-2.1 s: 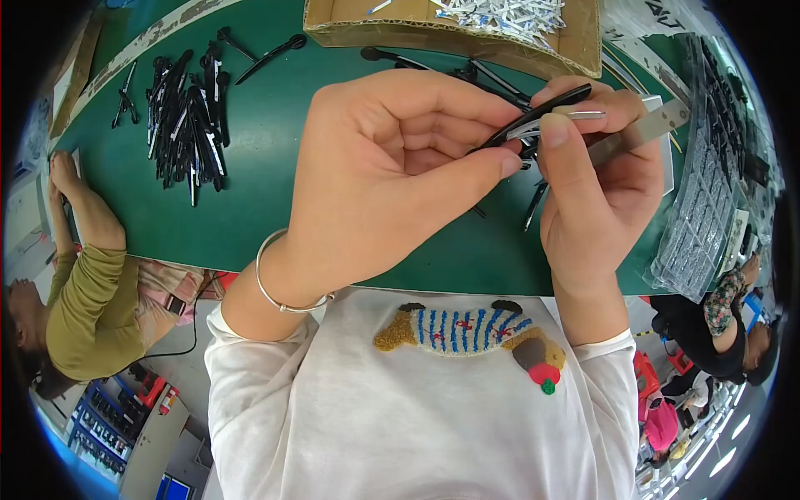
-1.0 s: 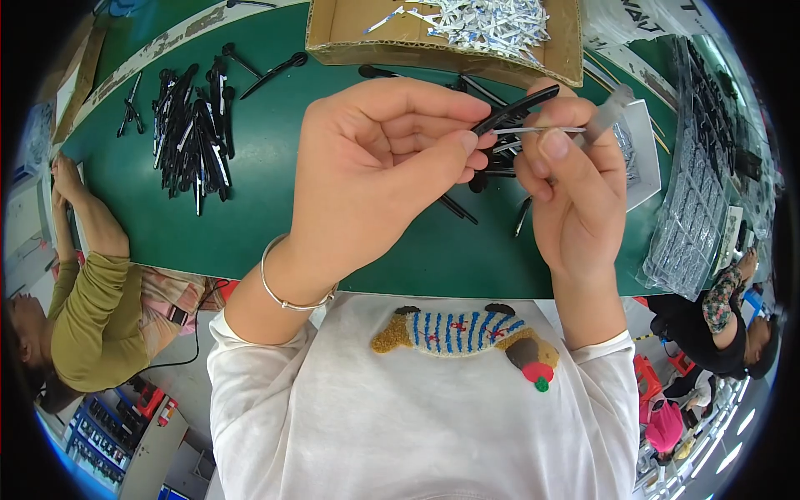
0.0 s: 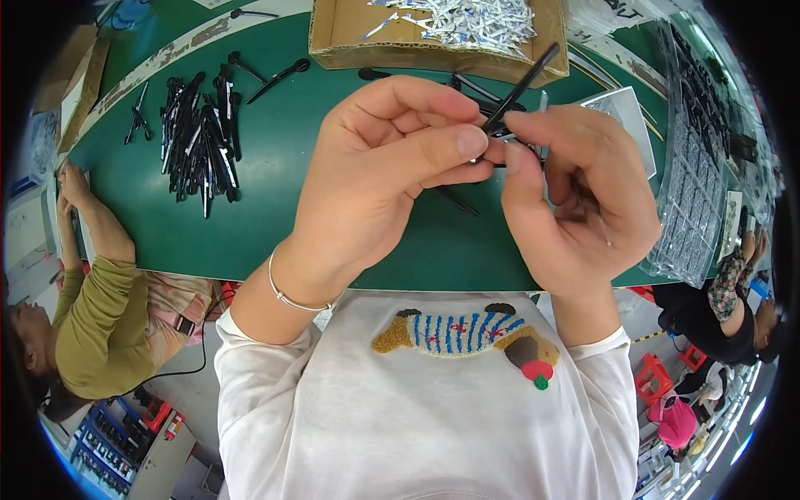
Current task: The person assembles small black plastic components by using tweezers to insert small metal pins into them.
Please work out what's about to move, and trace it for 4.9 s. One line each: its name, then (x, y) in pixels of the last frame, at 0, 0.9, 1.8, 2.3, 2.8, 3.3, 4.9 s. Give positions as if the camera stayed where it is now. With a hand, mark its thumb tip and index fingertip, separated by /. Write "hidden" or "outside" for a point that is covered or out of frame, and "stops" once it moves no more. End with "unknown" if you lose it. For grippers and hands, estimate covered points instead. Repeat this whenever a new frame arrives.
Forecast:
black plastic component: (512, 97) (519, 139) (514, 143) (512, 143) (493, 128) (499, 135) hidden
metal tweezers: (654, 171) (572, 196) (584, 218) (619, 207) (651, 148) (589, 128) hidden
thin silver metal strip: (619, 134) (549, 120) (589, 144) (628, 153) hidden hidden hidden
left hand: (456, 129)/(470, 103) (497, 171)/(512, 135) (490, 160)/(507, 158) (488, 162)/(501, 159) (473, 149)/(493, 144) (476, 162)/(492, 155) (205, 18)/outside
right hand: (528, 148)/(523, 121) (530, 143)/(544, 134) (548, 133)/(574, 129) (593, 123)/(614, 111) (638, 86)/(639, 69) (542, 116)/(548, 87) outside/(549, 8)

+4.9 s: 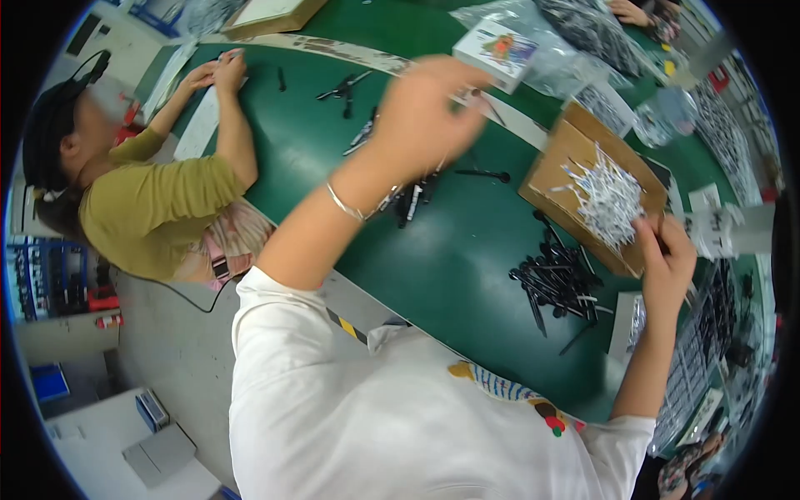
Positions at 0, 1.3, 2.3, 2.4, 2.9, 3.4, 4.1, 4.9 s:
black plastic component: (484, 174) (484, 174) (484, 174) (484, 174) (484, 174) (484, 174) (484, 174) (544, 208)
metal tweezers: hidden (680, 308) (670, 253) (673, 258) (664, 254) hidden hidden hidden
left hand: (481, 100)/(487, 80) (595, 169)/(582, 163) (636, 220)/(630, 217) (635, 211)/(624, 208) (636, 225)/(628, 224) (609, 164)/(599, 156) (539, 122)/(520, 127) (556, 193)/(544, 191)
right hand: (640, 223)/(647, 231) (657, 307)/(662, 304) (650, 250)/(647, 237) (655, 254)/(651, 241) (648, 254)/(640, 242) (651, 318)/(656, 307) outside (549, 318)/(567, 295)

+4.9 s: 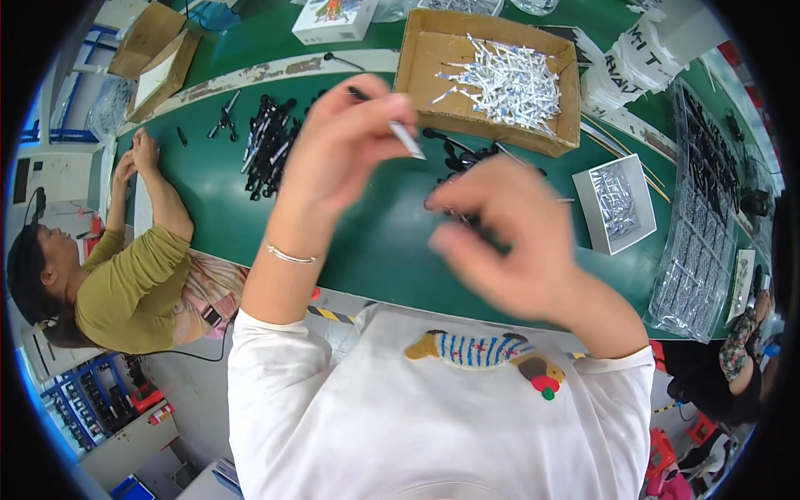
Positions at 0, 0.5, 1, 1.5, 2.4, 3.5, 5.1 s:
black plastic component: (385, 121) (510, 168) (512, 185) (505, 182) (509, 186) (494, 169) (516, 164)
metal tweezers: hidden (594, 210) (559, 169) (563, 176) hidden (620, 207) (590, 173)
left hand: (394, 100)/(386, 105) (484, 172)/(495, 135) (496, 187)/(503, 173) (490, 193)/(499, 169) (491, 197)/(504, 176) (478, 168)/(488, 157) (482, 182)/(491, 156)
right hand: (446, 237)/(444, 201) (535, 187)/(542, 178) (533, 190)/(525, 169) (526, 183)/(529, 170) (529, 185)/(529, 173) (603, 198)/(610, 197) (552, 172)/(556, 175)

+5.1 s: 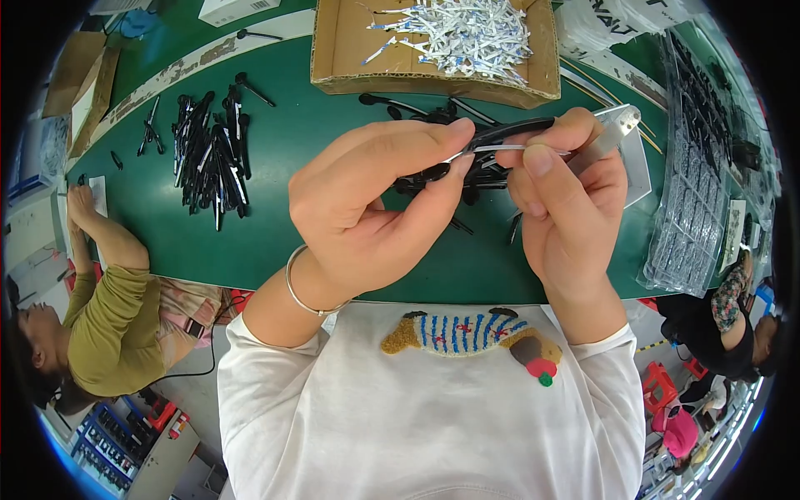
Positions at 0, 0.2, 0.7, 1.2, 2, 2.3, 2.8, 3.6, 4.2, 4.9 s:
black plastic component: (488, 137) (489, 136) (492, 133) (487, 131) (499, 153) (500, 156) (487, 150) (497, 163) (483, 145) (474, 178)
metal tweezers: (592, 150) (590, 149) (595, 150) (580, 150) (594, 150) (594, 141) (554, 147) (571, 148) (571, 152) (596, 250)
thin silver metal strip: (515, 147) (516, 147) (507, 142) (503, 131) (510, 149) (511, 150) (498, 141) (504, 156) (485, 138) hidden
left hand: (443, 164)/(452, 132) (442, 164)/(451, 132) (467, 178)/(470, 132) (454, 147)/(462, 127) (463, 180)/(473, 152) (463, 183)/(467, 160) (470, 176)/(466, 158) (475, 189)/(468, 178) (470, 166)/(473, 136) (446, 178)/(457, 154)
right hand: (540, 149)/(544, 150) (541, 148)/(542, 150) (538, 148)/(547, 142) (516, 141)/(544, 109) (532, 160)/(553, 122) (547, 145)/(552, 126) (506, 156)/(499, 145) (517, 152)/(514, 147) (521, 141)/(496, 129) (577, 258)/(575, 215)

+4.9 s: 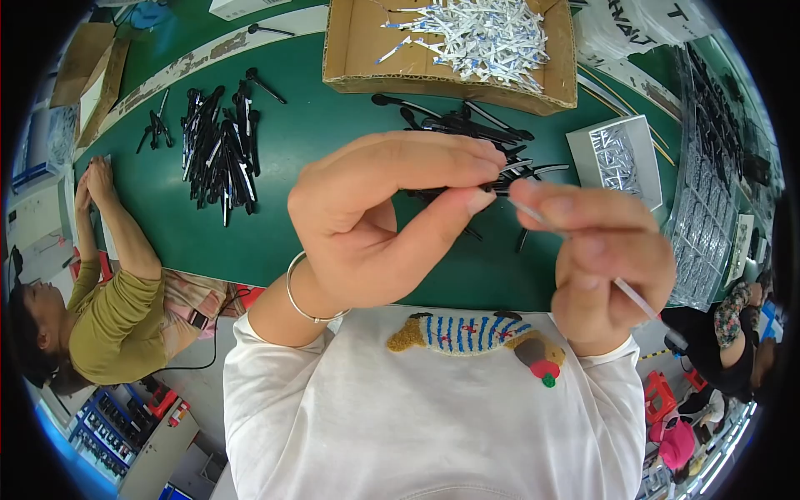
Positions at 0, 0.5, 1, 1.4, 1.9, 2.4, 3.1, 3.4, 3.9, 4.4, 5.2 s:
black plastic component: (488, 189) (491, 208) (488, 204) (487, 203) (475, 180) (437, 175) (434, 231) (430, 236) (433, 250) (425, 241) (438, 269)
metal tweezers: (606, 271) (574, 287) (595, 273) (637, 211) (614, 260) (605, 160) (503, 233) (502, 238) (490, 225) (503, 225) (493, 234)
left hand: (459, 187)/(471, 163) (461, 210)/(474, 186) (463, 190)/(479, 179) (461, 199)/(475, 185) (464, 188)/(473, 148) (455, 188)/(438, 151) (476, 249)/(440, 211) (454, 235)/(457, 214) (452, 216)/(463, 209) (461, 234)/(441, 211) (449, 227)/(466, 226)
right hand: (587, 278)/(588, 235) (542, 284)/(548, 259) (557, 278)/(559, 256) (604, 196)/(588, 181) (506, 217)/(517, 185) (616, 199)/(567, 152) (545, 243)/(530, 202) (545, 252)/(539, 217) (558, 252)/(568, 242) (541, 241)/(552, 233) (550, 254)/(558, 234)

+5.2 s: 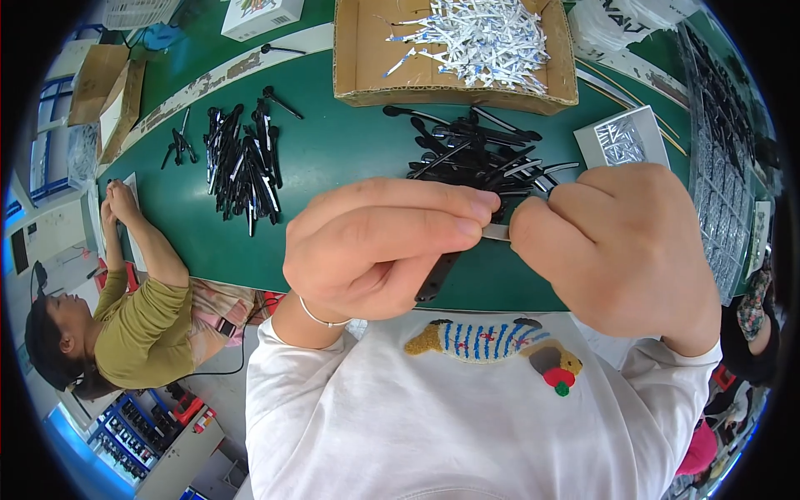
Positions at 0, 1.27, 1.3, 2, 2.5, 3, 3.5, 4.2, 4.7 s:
black plastic component: (444, 266) (439, 267) (435, 270) (425, 268) (448, 262) (458, 234) (464, 221) (474, 223) (483, 214)
metal tweezers: (499, 232) (497, 227) (498, 229) (495, 230) (499, 218) (556, 215) (664, 154) (582, 279) (574, 295)
left hand: (454, 227)/(465, 224) (454, 233)/(459, 222) (455, 236)/(456, 224) (456, 234)/(447, 225) (450, 218)/(465, 217) (473, 241)/(454, 217) (433, 213)/(441, 192) (430, 213)/(451, 188) (436, 207)/(462, 182)
right hand: (556, 249)/(561, 229) (553, 232)/(560, 221) (549, 230)/(558, 221) (533, 241)/(548, 228) (550, 231)/(559, 218) (507, 218)/(517, 188) (685, 142)/(609, 135) (564, 294)/(585, 271) (556, 286)/(570, 278)

